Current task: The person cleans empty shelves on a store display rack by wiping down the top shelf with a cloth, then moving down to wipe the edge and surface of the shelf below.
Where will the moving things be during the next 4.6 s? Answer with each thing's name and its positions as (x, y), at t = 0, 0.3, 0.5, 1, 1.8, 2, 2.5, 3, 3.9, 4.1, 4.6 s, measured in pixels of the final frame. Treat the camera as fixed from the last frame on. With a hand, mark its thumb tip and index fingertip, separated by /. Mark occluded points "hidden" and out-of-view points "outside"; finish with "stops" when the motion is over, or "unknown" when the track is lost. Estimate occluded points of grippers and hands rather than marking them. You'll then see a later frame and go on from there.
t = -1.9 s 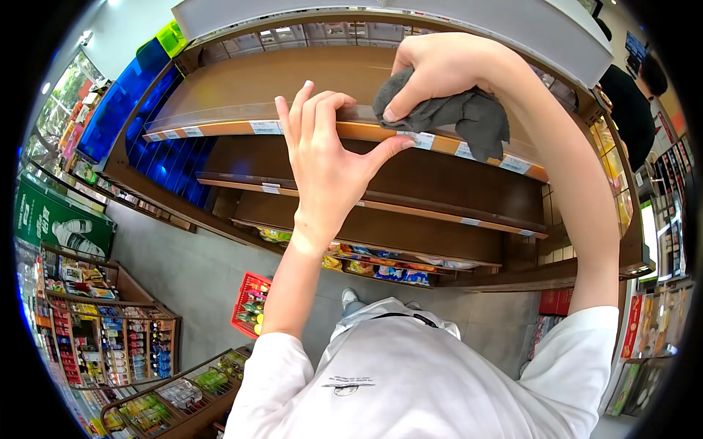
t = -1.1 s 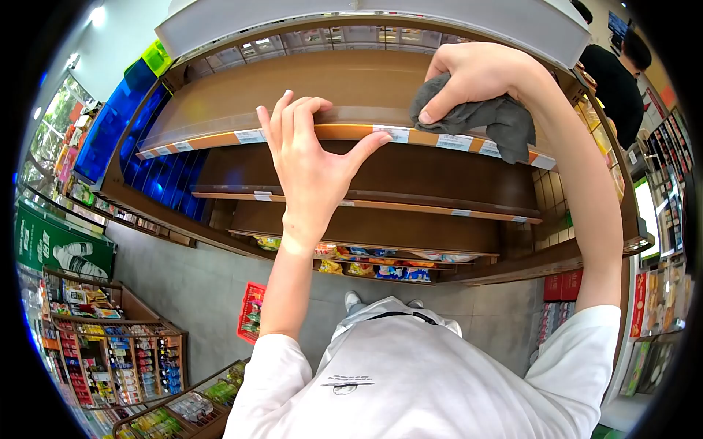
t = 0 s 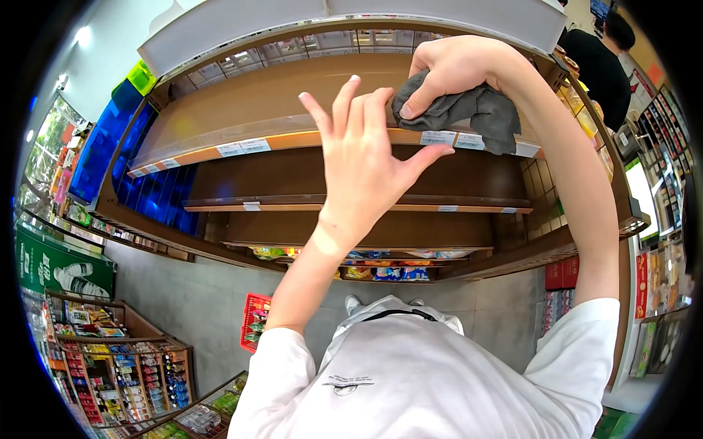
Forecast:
dark gray cleaning cloth: (464, 110) (451, 112) (452, 114) (492, 114) (481, 118) (479, 121) (489, 122) (494, 120) (528, 135) (541, 134) (539, 129)
left hand: (439, 146)/(392, 93) (440, 143)/(386, 92) (436, 138)/(385, 93) (435, 135)/(400, 97) (419, 140)/(428, 133) (419, 141)/(428, 134) (420, 138)/(426, 134) (466, 144)/(430, 129) (461, 138)/(421, 133) (460, 139)/(420, 133) (522, 162)/(503, 104)
right hand: (413, 119)/(428, 99) (405, 122)/(419, 102) (406, 119)/(419, 100) (444, 113)/(451, 91) (436, 117)/(442, 93) (440, 118)/(439, 92) (452, 121)/(451, 98) (450, 122)/(454, 102) (492, 131)/(493, 115) (503, 131)/(509, 116) (507, 134)/(512, 115)

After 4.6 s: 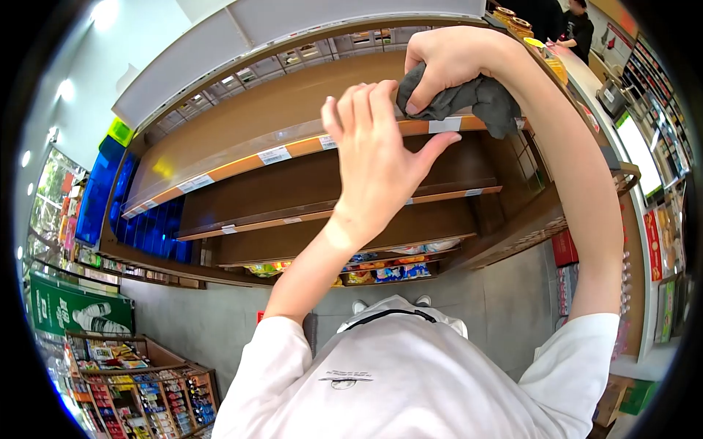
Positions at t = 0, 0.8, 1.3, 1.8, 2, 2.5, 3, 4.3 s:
dark gray cleaning cloth: (461, 98) (494, 104) (508, 104) (523, 105) (522, 103) (524, 102) (544, 103) (600, 119)
left hand: (446, 138)/(397, 84) (449, 125)/(410, 104) (449, 125)/(407, 105) (448, 127)/(411, 108) (484, 138)/(452, 79) (514, 122)/(472, 83) (510, 123)/(481, 99) (503, 121)/(485, 95)
right hand: (420, 113)/(431, 92) (457, 109)/(464, 87) (468, 109)/(473, 90) (487, 110)/(487, 89) (486, 110)/(482, 87) (490, 114)/(486, 87) (518, 110)/(509, 80) (579, 110)/(585, 86)

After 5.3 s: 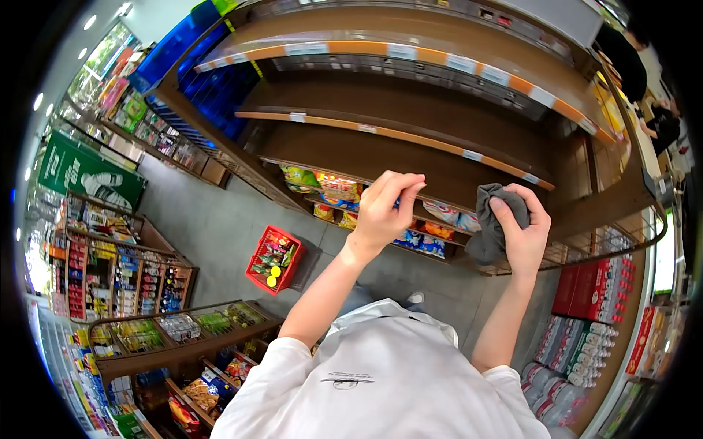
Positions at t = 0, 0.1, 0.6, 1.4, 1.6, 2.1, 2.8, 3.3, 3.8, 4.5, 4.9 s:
dark gray cleaning cloth: (493, 222) (468, 211) (321, 178) (278, 114) (270, 103) (270, 97) (269, 105) (274, 106) (278, 106) (289, 109) (291, 111)
left hand: (416, 182)/(418, 179) (387, 180)/(387, 176) (265, 164)/(262, 159) (256, 137)/(254, 136) (255, 127)/(245, 121) (263, 121)/(254, 107) (265, 122)/(253, 107) (265, 122)/(245, 110) (266, 121)/(246, 110) stops
right hand: (492, 200)/(501, 190) (467, 187)/(475, 180) (314, 150)/(323, 147) (273, 95)/(276, 94) (262, 87)/(267, 84) (258, 89)/(263, 81) (249, 107)/(252, 105) (253, 105)/(257, 105) (257, 107)/(264, 105) (268, 108)/(276, 105) (272, 107)/(280, 106)

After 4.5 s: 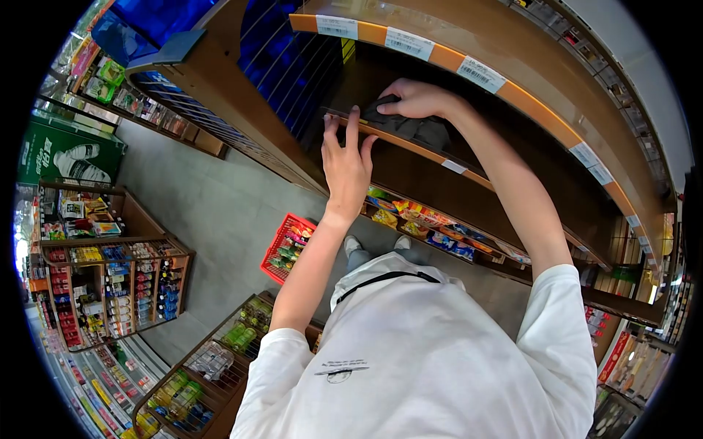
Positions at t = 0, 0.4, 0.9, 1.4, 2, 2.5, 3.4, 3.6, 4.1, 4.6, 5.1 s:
dark gray cleaning cloth: (409, 124) (412, 128) (416, 135) (400, 123) (402, 133) (416, 133) (436, 140) (442, 143) (452, 148) (464, 158) (474, 162)
left hand: (372, 135)/(355, 112) (369, 135)/(355, 114) (399, 147)/(396, 122) (392, 143)/(391, 122) (394, 141)/(392, 123) (398, 140)/(394, 122) unknown
right hand: (377, 114)/(379, 106) (386, 115)/(386, 109) (389, 116)/(387, 113) (399, 125)/(397, 121) (408, 147)/(400, 127) (434, 144)/(416, 127) (447, 144)/(431, 132) (455, 146)/(437, 135) (468, 157)/(450, 143) (475, 166)/(461, 147) (486, 171)/(472, 150)

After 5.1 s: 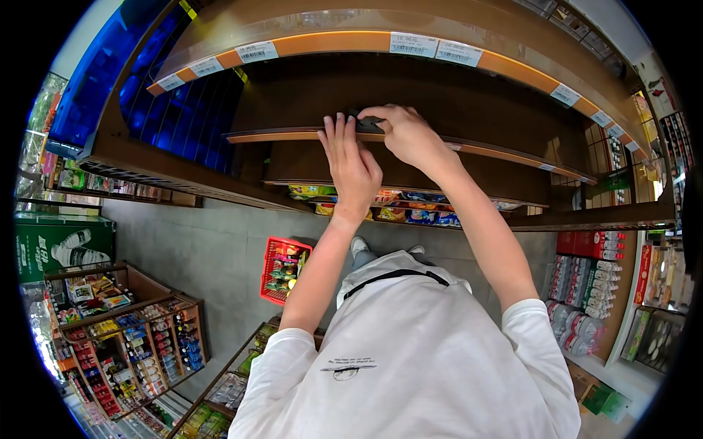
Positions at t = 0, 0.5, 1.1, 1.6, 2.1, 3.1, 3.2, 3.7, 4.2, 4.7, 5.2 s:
dark gray cleaning cloth: (368, 124) (379, 124) (400, 126) (412, 126) (418, 129) (432, 130) (433, 130) (448, 131) (469, 135) stops
left hand: (358, 148)/(350, 118) (356, 150)/(350, 119) (354, 151)/(350, 119) (353, 151)/(351, 120) (418, 149)/(408, 115) (430, 148)/(411, 116) (434, 149)/(412, 116) (432, 146)/(410, 117) (430, 146)/(409, 116) (451, 153)/(443, 119) (469, 162)/(466, 128)
right hand: (384, 128)/(363, 113) (404, 126)/(378, 117) (415, 124)/(396, 118) (432, 125)/(407, 117) (430, 129)/(409, 117) (446, 130)/(427, 124) (448, 129)/(429, 123) (468, 135)/(447, 127) (489, 140)/(468, 130) (480, 146)/(462, 130) (485, 144)/(465, 128)

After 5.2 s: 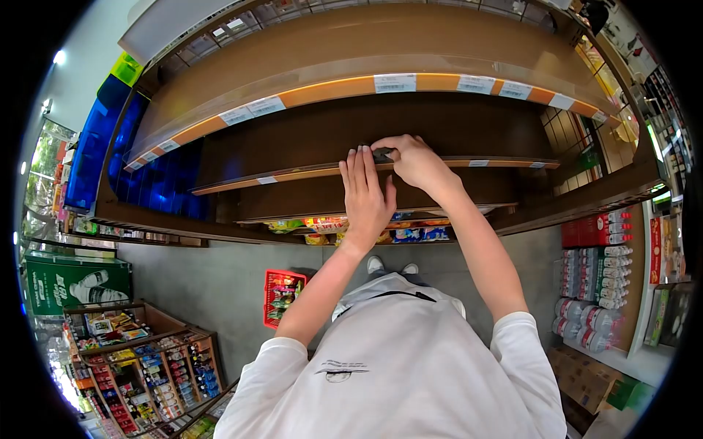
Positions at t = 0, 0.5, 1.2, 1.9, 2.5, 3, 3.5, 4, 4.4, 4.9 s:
dark gray cleaning cloth: (382, 155) (388, 154) (396, 151) (409, 150) (422, 151) (441, 151) (449, 150) (457, 150) (461, 151) (474, 150)
left hand: (387, 178)/(366, 148) (386, 180)/(369, 149) (392, 172)/(370, 149) (407, 165)/(387, 140) (427, 179)/(406, 146) (427, 179)/(408, 147) (427, 179)/(409, 147) (459, 167)/(447, 144) (454, 163)/(446, 155) (452, 163)/(446, 158)
right hand: (396, 157)/(375, 147) (405, 154)/(382, 148) (419, 153)/(396, 148) (433, 155)/(412, 146) (437, 151)/(413, 145) (451, 149)/(433, 144) (458, 145)/(442, 142) (461, 149)/(444, 145) (468, 146)/(451, 142) (486, 152)/(470, 148)

